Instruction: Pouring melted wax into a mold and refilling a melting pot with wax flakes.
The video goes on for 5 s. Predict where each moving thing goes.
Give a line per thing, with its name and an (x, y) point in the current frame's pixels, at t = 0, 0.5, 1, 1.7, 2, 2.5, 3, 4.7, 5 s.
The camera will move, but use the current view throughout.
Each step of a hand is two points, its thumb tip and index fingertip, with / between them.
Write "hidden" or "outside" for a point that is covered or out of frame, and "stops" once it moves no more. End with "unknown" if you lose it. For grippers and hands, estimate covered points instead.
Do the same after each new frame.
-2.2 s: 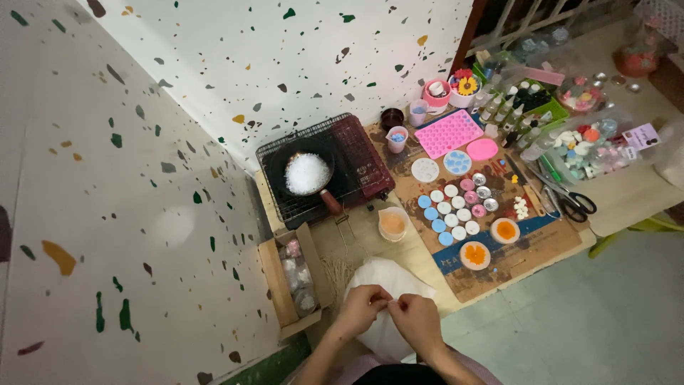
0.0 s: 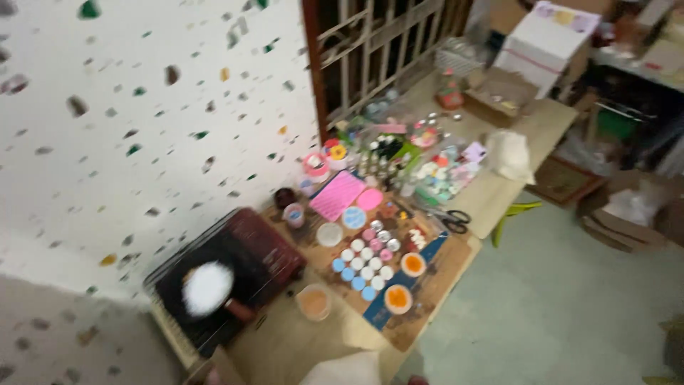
large white bag of wax flakes: hidden hidden (666, 287) outside (660, 164) outside hidden hidden hidden
clear plastic bag of cream wax chunks: (511, 155) (511, 155) (511, 155) (511, 155) (511, 155) (511, 155) (511, 155) (390, 315) (333, 335)

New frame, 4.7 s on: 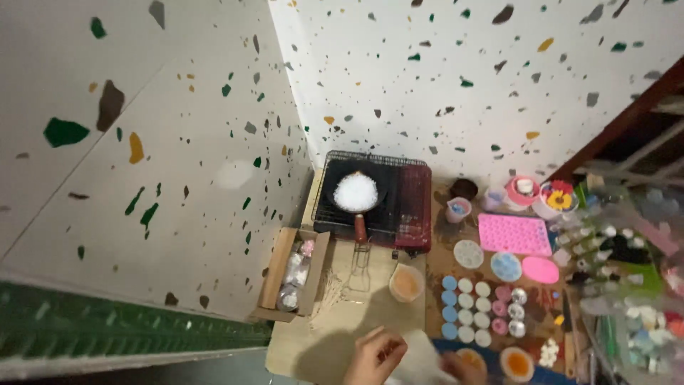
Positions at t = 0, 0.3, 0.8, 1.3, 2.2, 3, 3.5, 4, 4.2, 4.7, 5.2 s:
clear plastic bag of cream wax chunks: (419, 359) (366, 312) (367, 318) (367, 328) (377, 331) (364, 329) (365, 336) (367, 353) (370, 359) (384, 363) (388, 366)
left hand: (400, 349)/(400, 346) (365, 332)/(369, 327) (360, 335)/(359, 326) (347, 321)/(353, 317) (355, 328)/(359, 325) (345, 339)/(347, 328) (349, 355)/(337, 353) (364, 358)/(367, 352) (385, 352)/(383, 349) (388, 340)/(381, 348) (385, 341)/(378, 339)
right hand: (422, 378)/(420, 359) (369, 339)/(375, 333) (365, 338)/(372, 335) (371, 346)/(374, 339) (367, 358)/(377, 353) (374, 357)/(369, 334) (383, 353)/(384, 348) (405, 382)/(411, 348) (397, 366)/(398, 353) (413, 361)/outside outside

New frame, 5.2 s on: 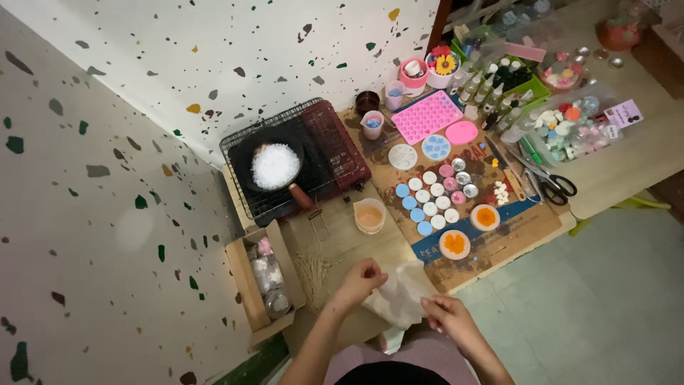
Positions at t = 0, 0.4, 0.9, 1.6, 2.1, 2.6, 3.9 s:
clear plastic bag of cream wax chunks: (399, 295) (398, 296) (386, 304) (378, 274) (401, 261) (393, 272) (375, 273)
left hand: (384, 278)/(377, 281) (389, 284)/(394, 275) (381, 304)/(377, 308) (438, 326)/(433, 344) (406, 261)/(377, 250) (372, 274)/(378, 267) (372, 284)/(360, 261)
right hand: (425, 302)/(425, 318) (405, 292)/(425, 304) (397, 286)/(396, 292) (383, 225)/(379, 227) (443, 275)/(453, 272) (401, 319)/(419, 300) (520, 191)/(519, 191)

